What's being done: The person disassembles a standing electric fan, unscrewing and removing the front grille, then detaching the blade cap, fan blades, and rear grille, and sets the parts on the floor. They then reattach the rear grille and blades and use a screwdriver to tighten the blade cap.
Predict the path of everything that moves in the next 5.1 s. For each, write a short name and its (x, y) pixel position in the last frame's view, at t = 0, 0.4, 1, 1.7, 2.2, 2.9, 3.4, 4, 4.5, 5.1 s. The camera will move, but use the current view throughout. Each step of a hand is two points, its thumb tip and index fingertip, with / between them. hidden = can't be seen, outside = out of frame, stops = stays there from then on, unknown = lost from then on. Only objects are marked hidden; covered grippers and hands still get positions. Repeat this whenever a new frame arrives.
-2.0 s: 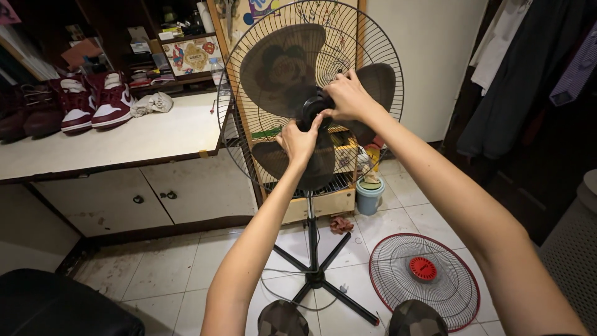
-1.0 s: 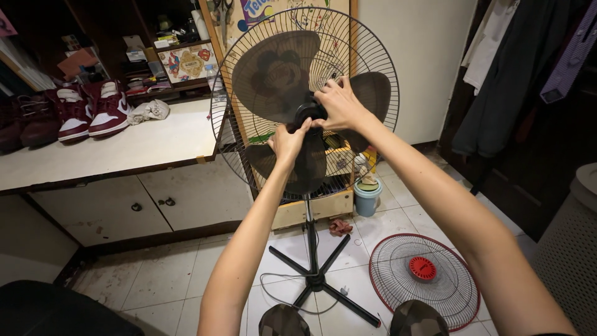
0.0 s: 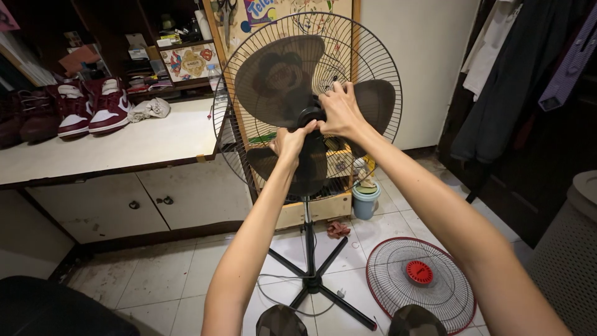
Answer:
black three-blade fan propeller: (311, 118) (311, 117) (315, 119) (313, 121) (315, 125) (328, 148) (336, 173) (375, 237) (389, 281) (382, 331)
left hand: (320, 118)/(296, 120) (321, 118)/(292, 120) (316, 126)/(301, 123) (238, 130)/(205, 118) (245, 129)/(236, 137) (247, 126)/(238, 132) (244, 180)/(234, 175) (313, 276)/(314, 279) (339, 305)/(336, 308) outside/(321, 327)
right hand: (317, 122)/(322, 104) (318, 122)/(325, 103) (316, 126)/(323, 101) (306, 144)/(321, 105) (307, 141)/(323, 110) (319, 162)/(335, 127) (329, 188)/(343, 155) (369, 257)/(389, 235) (382, 303)/(402, 286) outside/(387, 326)

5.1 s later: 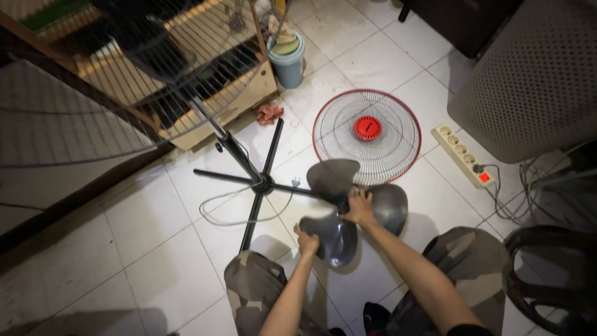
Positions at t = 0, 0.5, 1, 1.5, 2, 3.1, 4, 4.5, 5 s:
black three-blade fan propeller: (348, 206) (371, 196) (444, 224) (436, 228) stops
left hand: (316, 230)/(289, 218) (324, 222)/(314, 215) (370, 235)/(366, 228) (382, 243)/(378, 236) (386, 241)/(381, 233) (275, 163)/(266, 153) (102, 118)/(61, 96) (74, 103)/(36, 79) (78, 106)/(50, 87)
right hand: (337, 217)/(348, 190) (353, 205)/(368, 185) (412, 216)/(435, 225) (429, 239)/(454, 250) (438, 251)/(454, 249) (336, 110)/(328, 105) (238, 45)/(245, 18) outside outside

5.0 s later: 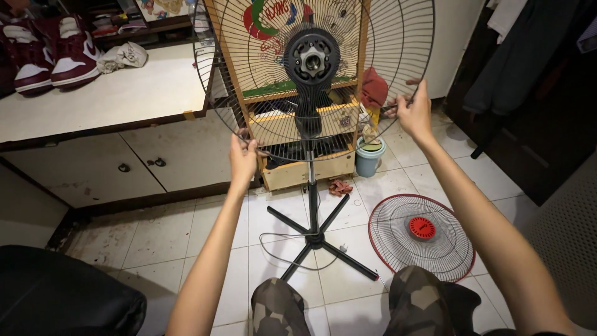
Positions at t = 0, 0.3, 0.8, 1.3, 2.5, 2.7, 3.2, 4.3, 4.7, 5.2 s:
red-handled screwdriver: (396, 308) (396, 308) (396, 308) (396, 308) (400, 218) (405, 196) (388, 133) (360, 71) (357, 60) (354, 60)
left hand: (255, 133)/(248, 120) (263, 140)/(271, 142) (321, 203)/(323, 202) (388, 268)/(389, 267) (379, 192)/(383, 193) (355, 161)/(353, 156) (305, 84)/(292, 47) (317, 72)/(310, 43) stops
right hand: (396, 88)/(405, 74) (393, 93)/(400, 83) (391, 181)/(391, 182) (403, 302)/(413, 291) (410, 228)/(403, 232) (415, 201)/(406, 205) (394, 143)/(388, 146) (363, 79)/(373, 73) (356, 62)/(368, 57) (353, 62)/(365, 58)

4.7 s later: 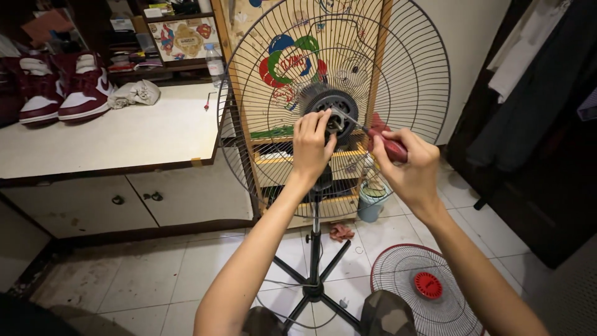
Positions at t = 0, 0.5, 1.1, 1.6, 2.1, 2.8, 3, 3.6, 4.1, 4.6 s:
red-handled screwdriver: (376, 137) (374, 137) (375, 137) (369, 132) (361, 126) (362, 125) (360, 124) (359, 121) (356, 117) (359, 113)
right hand: (375, 139)/(387, 135) (373, 139)/(384, 136) (377, 140)/(387, 137) (361, 130)/(377, 133) (371, 149)/(368, 138) (356, 131)/(362, 116) (363, 136)/(360, 118) (361, 126)/(372, 110) (370, 127)/(365, 113) (362, 120)/(368, 101)

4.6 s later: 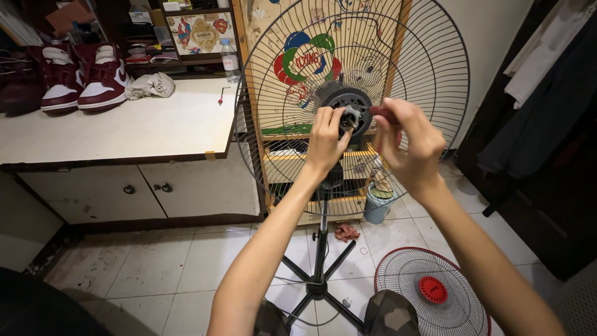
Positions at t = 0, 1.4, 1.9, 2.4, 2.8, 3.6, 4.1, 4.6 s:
red-handled screwdriver: (377, 111) (378, 116) (373, 129) (380, 128) (381, 127) (379, 129) (381, 123) (383, 124)
right hand: (380, 118)/(387, 99) (384, 140)/(380, 120) (377, 152)/(380, 141) (394, 149)/(388, 137) (398, 149)/(395, 132) (385, 146)/(390, 133) (397, 142)/(397, 125) (402, 148)/(407, 122)

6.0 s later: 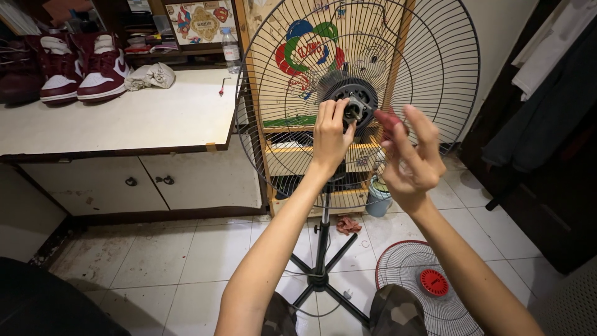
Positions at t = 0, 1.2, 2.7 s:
red-handled screwdriver: (382, 117) (386, 116) (420, 136)
right hand: (394, 138)/(395, 122) (396, 128)/(399, 115) (442, 151)/(462, 143)

